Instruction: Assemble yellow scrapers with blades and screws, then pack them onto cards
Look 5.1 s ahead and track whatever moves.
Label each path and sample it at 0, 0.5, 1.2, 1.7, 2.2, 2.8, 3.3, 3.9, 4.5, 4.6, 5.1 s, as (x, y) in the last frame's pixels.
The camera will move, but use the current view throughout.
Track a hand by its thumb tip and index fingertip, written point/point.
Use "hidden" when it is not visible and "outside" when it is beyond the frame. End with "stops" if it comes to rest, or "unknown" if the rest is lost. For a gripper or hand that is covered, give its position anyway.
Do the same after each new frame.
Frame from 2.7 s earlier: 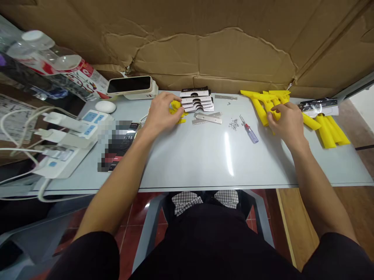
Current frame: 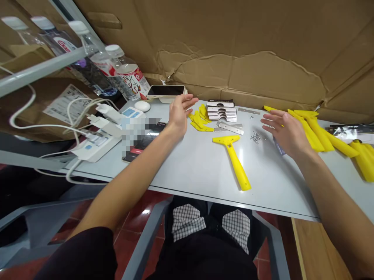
yellow scraper handle: (236, 163) (236, 163) (238, 164) (234, 161) (226, 171) (227, 168) (230, 173) (228, 172) (232, 164) (234, 164) (237, 163)
metal scraper blade: (231, 129) (231, 129) (231, 129) hidden hidden (251, 119) (256, 128) (248, 135) (241, 127) stops
left hand: (183, 92)/(193, 96) (192, 97)/(200, 100) (222, 146)/(219, 141) (228, 139)/(227, 131) (227, 145)/(228, 139) (227, 144)/(227, 138) (233, 143)/(234, 143) (236, 141)/(232, 145) (232, 138)/(230, 127) (231, 137)/(229, 126) (231, 136)/(231, 130)
right hand: (282, 112)/(270, 111) (286, 109)/(267, 117) (246, 139)/(243, 136) (260, 133)/(254, 132) (240, 135)/(239, 132) (251, 134)/(254, 132) (242, 134)/(248, 140) (247, 132)/(247, 130) (255, 128)/(258, 124) (255, 127)/(258, 124) (253, 127)/(254, 125)

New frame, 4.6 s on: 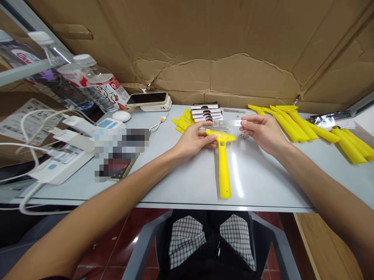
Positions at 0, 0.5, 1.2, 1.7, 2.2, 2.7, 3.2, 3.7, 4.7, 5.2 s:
yellow scraper handle: (224, 164) (227, 164) (227, 164) (228, 165) (228, 166) (229, 163) (229, 162) (231, 163) (227, 168) (227, 168)
metal scraper blade: (226, 124) (225, 125) (226, 125) (223, 129) (222, 130) (220, 129) (223, 126) (221, 129) (221, 132) (220, 133)
right hand: (239, 123)/(242, 120) (237, 123)/(239, 123) (240, 122)/(243, 119) (235, 127)/(238, 125) (232, 131)/(232, 129) (232, 133)/(230, 132) (235, 128)/(239, 124) (233, 130)/(235, 127) (233, 135)/(238, 127) (231, 134)/(233, 130)

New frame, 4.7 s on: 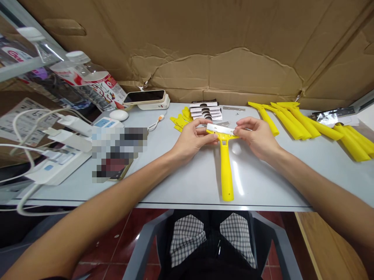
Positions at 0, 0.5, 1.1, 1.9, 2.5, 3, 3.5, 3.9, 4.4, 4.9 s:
yellow blade clamp plate: hidden hidden hidden hidden hidden (183, 123) (189, 118) (194, 113) (223, 127) (223, 130)
left hand: (219, 135)/(213, 124) (211, 131)/(206, 123) (211, 135)/(208, 128) (209, 134)/(203, 126) (181, 116)/(185, 114) (182, 130)/(190, 125) unknown
right hand: (233, 133)/(238, 125) (230, 132)/(233, 128) (232, 134)/(234, 126) (230, 135)/(231, 132) (235, 130)/(237, 128) stops

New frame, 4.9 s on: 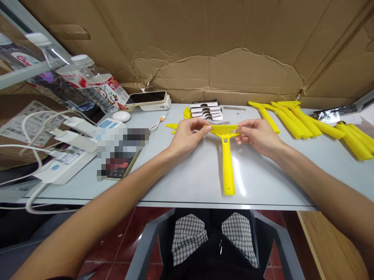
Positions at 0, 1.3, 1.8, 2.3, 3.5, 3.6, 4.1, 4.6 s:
left hand: (216, 128)/(211, 127) (212, 131)/(208, 132) (217, 133)/(211, 136) (217, 133)/(213, 132) (214, 129)/(211, 128) (214, 130)/(210, 128) (212, 132)/(213, 129) (212, 133)/(216, 130)
right hand: (233, 131)/(237, 129) (231, 133)/(232, 132) (232, 133)/(232, 131) (231, 133)/(233, 131) (231, 132)/(232, 131) (231, 132)/(232, 131) (231, 131)/(229, 131) (232, 126)/(229, 128)

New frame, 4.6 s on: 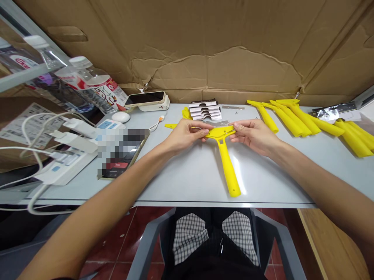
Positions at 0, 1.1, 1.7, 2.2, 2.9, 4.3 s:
left hand: (211, 132)/(215, 130) (213, 131)/(212, 136) stops
right hand: (230, 124)/(228, 127) (231, 129)/(231, 126) (231, 130)/(230, 127) (230, 131)/(231, 128) (235, 121)/(236, 121) (253, 128)/(254, 131)

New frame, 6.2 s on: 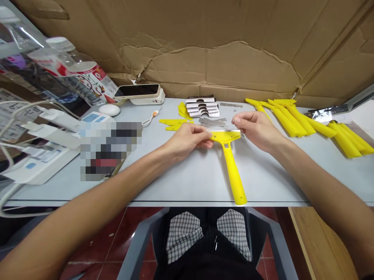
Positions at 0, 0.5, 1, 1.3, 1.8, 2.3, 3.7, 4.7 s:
yellow scraper handle: (233, 169) (236, 173) (236, 173) (236, 171) (234, 170) (229, 165) (198, 154) (195, 155)
metal scraper blade: (226, 131) (225, 132) (224, 134) (224, 132) (224, 129) (225, 126) hidden (221, 120)
yellow blade clamp plate: (226, 136) (224, 138) (225, 138) (223, 138) (222, 137) (223, 133) (223, 126) (219, 124)
small metal screw: (233, 121) (218, 136) (216, 137) (215, 137) (215, 137) (214, 132) hidden hidden
left hand: (214, 135)/(213, 141) (216, 138)/(216, 145) (217, 138)/(216, 145) (215, 137)/(215, 143) (215, 135)/(214, 142) (212, 129)/(214, 133) (221, 138)/(220, 126) (213, 134)/(211, 134)
right hand: (230, 120)/(233, 125) (220, 135)/(218, 138) (220, 137)/(218, 141) (229, 134)/(218, 135) (229, 130)/(219, 126) (222, 131)/(224, 127) (238, 103)/(231, 121) (253, 126)/(251, 128)

